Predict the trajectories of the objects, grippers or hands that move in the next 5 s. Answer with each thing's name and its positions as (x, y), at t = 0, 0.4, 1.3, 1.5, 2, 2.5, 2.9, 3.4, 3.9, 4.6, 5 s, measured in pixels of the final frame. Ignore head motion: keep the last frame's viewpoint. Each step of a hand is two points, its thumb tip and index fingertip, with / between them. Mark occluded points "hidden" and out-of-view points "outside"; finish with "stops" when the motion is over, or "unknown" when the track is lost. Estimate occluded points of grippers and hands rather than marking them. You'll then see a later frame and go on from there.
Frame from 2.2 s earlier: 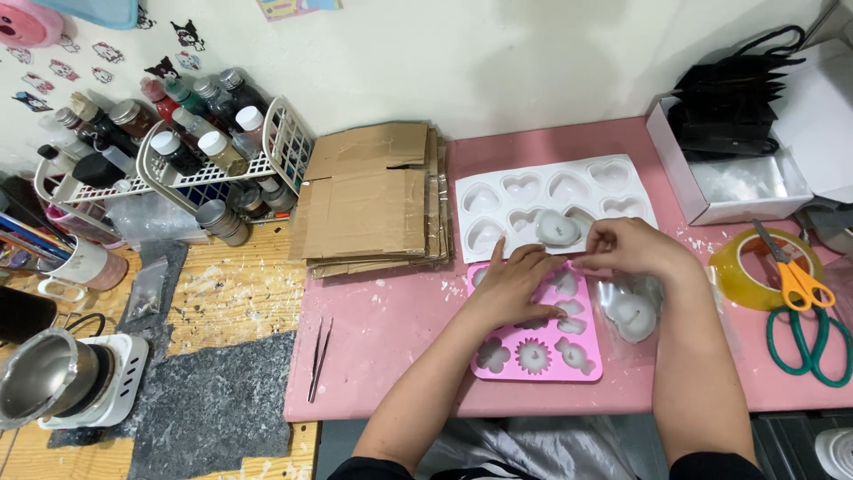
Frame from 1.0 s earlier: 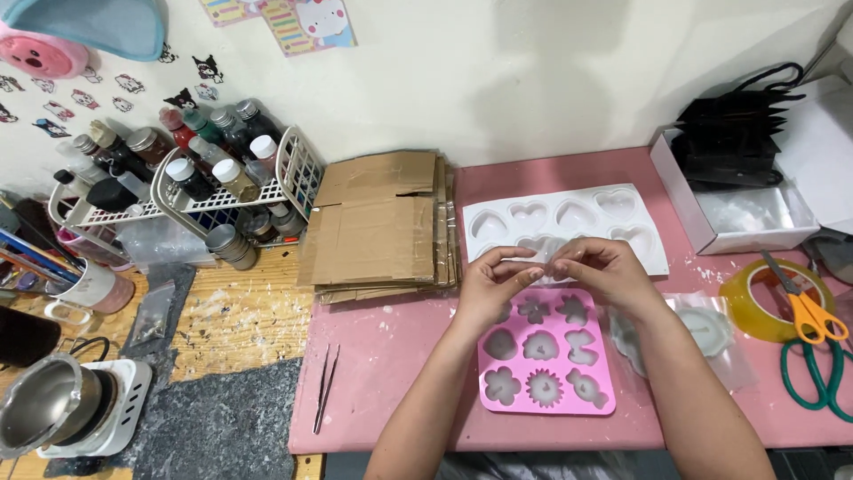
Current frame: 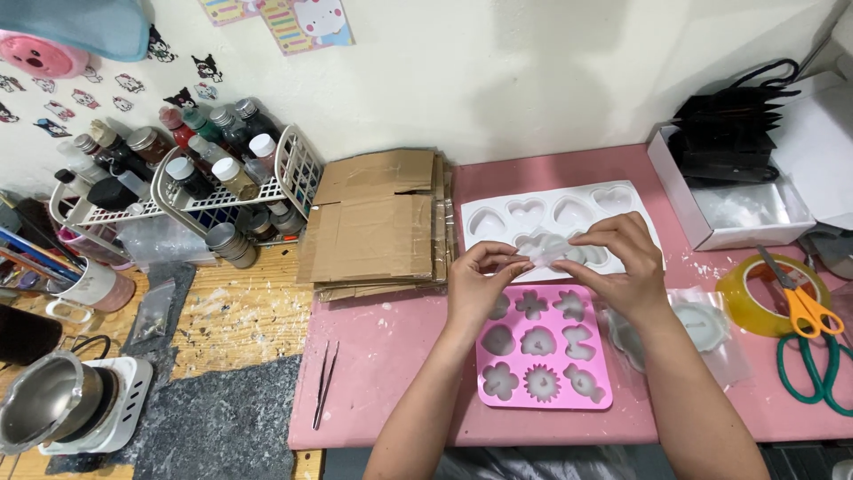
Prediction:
small clear plastic bag: (542, 253) (543, 256) (543, 253) (541, 253) (543, 256) (544, 259) (541, 260) (529, 258) (542, 255) (526, 261) (523, 261)
left hand: (521, 264)/(515, 253) (525, 265)/(518, 254) (524, 264)/(515, 250) (523, 262)/(513, 250) (527, 265)/(517, 252) (531, 269)/(526, 254) (527, 270)/(529, 258) (532, 275)/(522, 233) (545, 292)/(545, 238) (537, 281)/(526, 231) (540, 282)/(515, 228)
right hand: (556, 263)/(575, 241) (554, 261)/(577, 244) (557, 253)/(577, 236) (558, 255)/(578, 245) (558, 253)/(575, 250) (557, 262)/(570, 251) (555, 279)/(556, 264) (548, 276)/(540, 264) (548, 270)/(534, 253) (583, 242)/(569, 234) (561, 256)/(572, 234)

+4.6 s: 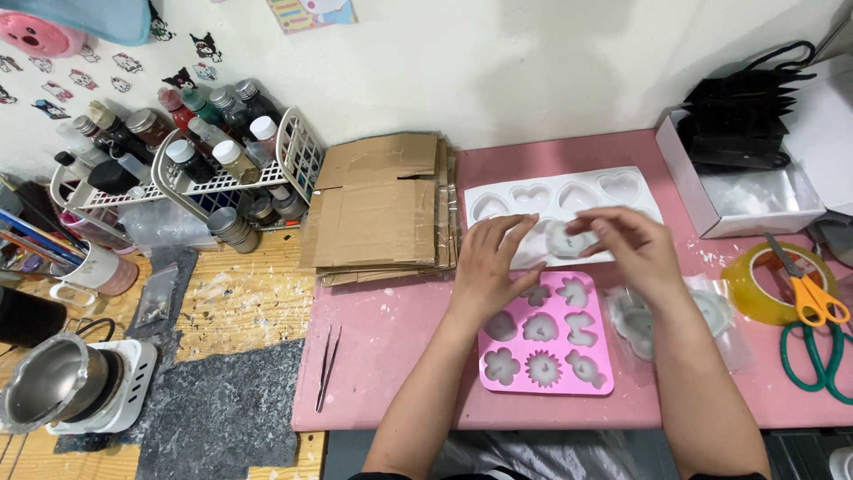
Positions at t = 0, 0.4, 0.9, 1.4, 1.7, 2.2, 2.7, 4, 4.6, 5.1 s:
gray heart-shaped candle: (564, 239) (565, 238) (566, 242) (600, 215) (629, 231) (594, 253) (583, 253) (595, 219) (571, 249) hidden
small clear plastic bag: (532, 247) (529, 246) (527, 246) (542, 254) (548, 261) (558, 266) (556, 277) (529, 251) (532, 253) (534, 261)
left hand: (543, 267)/(533, 216) (545, 268)/(522, 212) (547, 273)/(519, 211) (561, 281)/(535, 219) (567, 283)/(554, 225) (566, 288)/(566, 237) (577, 297)/(546, 253) (526, 253)/(517, 242) (510, 244)/(509, 240) (533, 272)/(530, 259)
right hand: (590, 228)/(576, 219) (567, 242)/(578, 220) (564, 258)/(573, 222) (615, 219)/(629, 197) (627, 232)/(639, 209) (592, 244)/(597, 224) (585, 238)/(591, 217) (622, 208)/(623, 203) (581, 228)/(583, 218) (549, 290)/(536, 247)

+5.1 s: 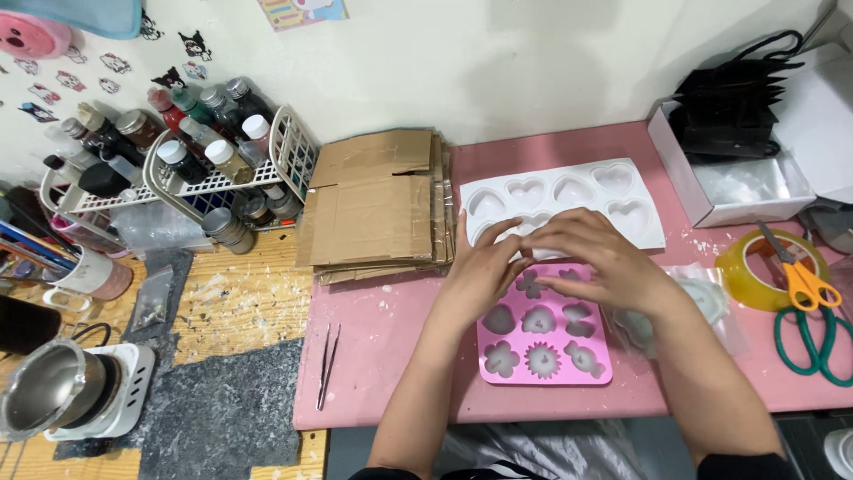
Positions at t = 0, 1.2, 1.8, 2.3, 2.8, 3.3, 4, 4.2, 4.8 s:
gray heart-shaped candle: hidden hidden hidden hidden hidden hidden (573, 243) (572, 245) (544, 227)
small clear plastic bag: (530, 253) (535, 261) (542, 258) (541, 259) (540, 262) (544, 262) (549, 249) (548, 250) (545, 255)
right hand: (546, 281)/(532, 239) (556, 269)/(545, 251) (561, 260)/(544, 244) (560, 269)/(548, 254) (552, 282)/(550, 273) (564, 276)/(546, 258) (566, 241)/(561, 224) (570, 247)/(565, 232) (561, 227)/(560, 208)

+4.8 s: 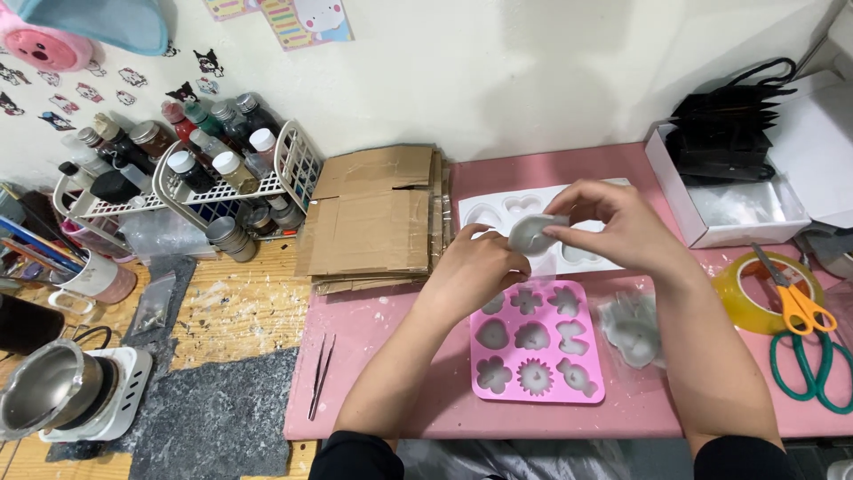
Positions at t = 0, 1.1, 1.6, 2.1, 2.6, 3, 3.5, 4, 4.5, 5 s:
gray heart-shaped candle: (533, 235) (531, 246) (531, 253) (534, 255) (535, 258) (536, 261) (534, 265) hidden hidden hidden
right hand: (549, 235)/(549, 217) (538, 252)/(539, 244) (538, 264)/(537, 250) (537, 273)/(536, 250) (542, 272)/(536, 252) (548, 265)/(548, 255) (536, 272)/(531, 256) (541, 277)/(528, 256) (535, 279)/(524, 261) (542, 284)/(529, 268)

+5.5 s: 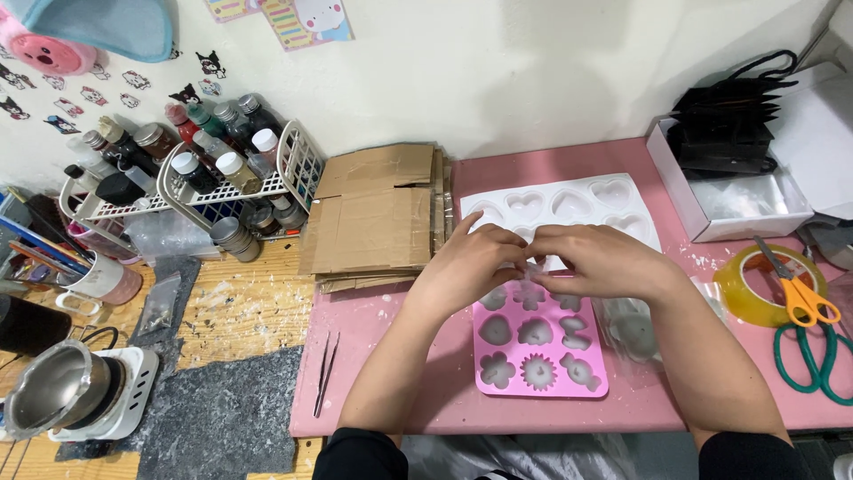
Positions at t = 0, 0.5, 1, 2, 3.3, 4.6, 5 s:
gray heart-shaped candle: hidden hidden hidden (525, 263) (545, 216) (674, 318) (656, 323)
small clear plastic bag: (530, 271) (527, 273) (526, 276) (525, 263) (546, 209) (674, 313) (656, 320)
left hand: (518, 281)/(521, 268) (520, 279)/(524, 270) (517, 281)/(522, 271) (526, 243)/(522, 222) (516, 204)/(525, 197) (630, 396)/(627, 340) (645, 403)/(644, 329)
right hand: (540, 281)/(518, 258) (540, 285)/(532, 272) (542, 292)/(522, 271) (547, 267)/(526, 254) (582, 190)/(575, 188) (661, 342)/(692, 290) (641, 348)/(665, 294)

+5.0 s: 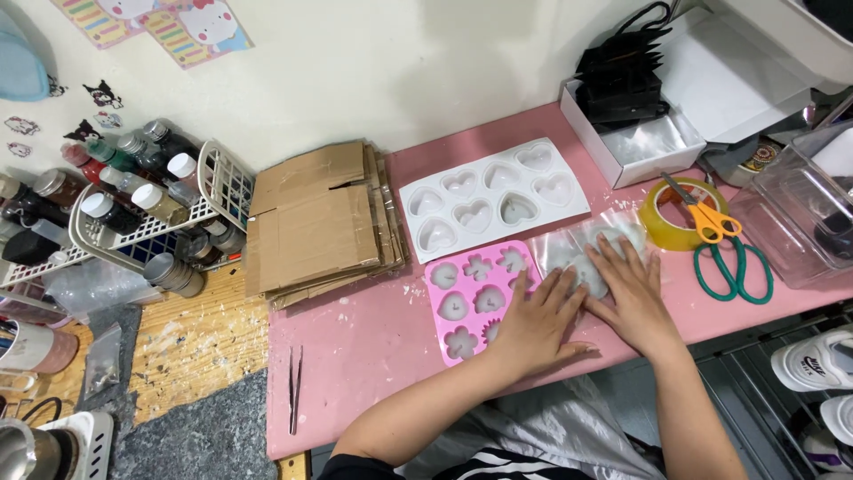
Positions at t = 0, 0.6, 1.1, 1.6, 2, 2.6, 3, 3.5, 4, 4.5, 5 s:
small clear plastic bag: (588, 273) (574, 287) (574, 287) (574, 287) (574, 287) (574, 287) (574, 287) (574, 287) hidden hidden hidden
small clear plastic bag: hidden hidden hidden (630, 145) (639, 140) (497, 226) (477, 256) stops
left hand: (592, 351)/(579, 284) (525, 325)/(520, 280) (505, 301)/(501, 275) (503, 297)/(498, 278) (499, 294)/(496, 275) (476, 268)/(454, 230) (464, 261)/(471, 255) (456, 256)/(452, 244) (466, 261)/(457, 248) (470, 267)/(461, 253) (474, 263)/(458, 233)
right hand: (582, 302)/(591, 247) (628, 220)/(635, 198) (620, 161)/(601, 135) (629, 137)/(618, 128) (635, 129)/(624, 127) (523, 213)/(514, 207) (494, 260)/(487, 258) (490, 269)/(485, 262) (494, 269)/(496, 225) (488, 262)/(503, 236) (494, 258)/(497, 245)

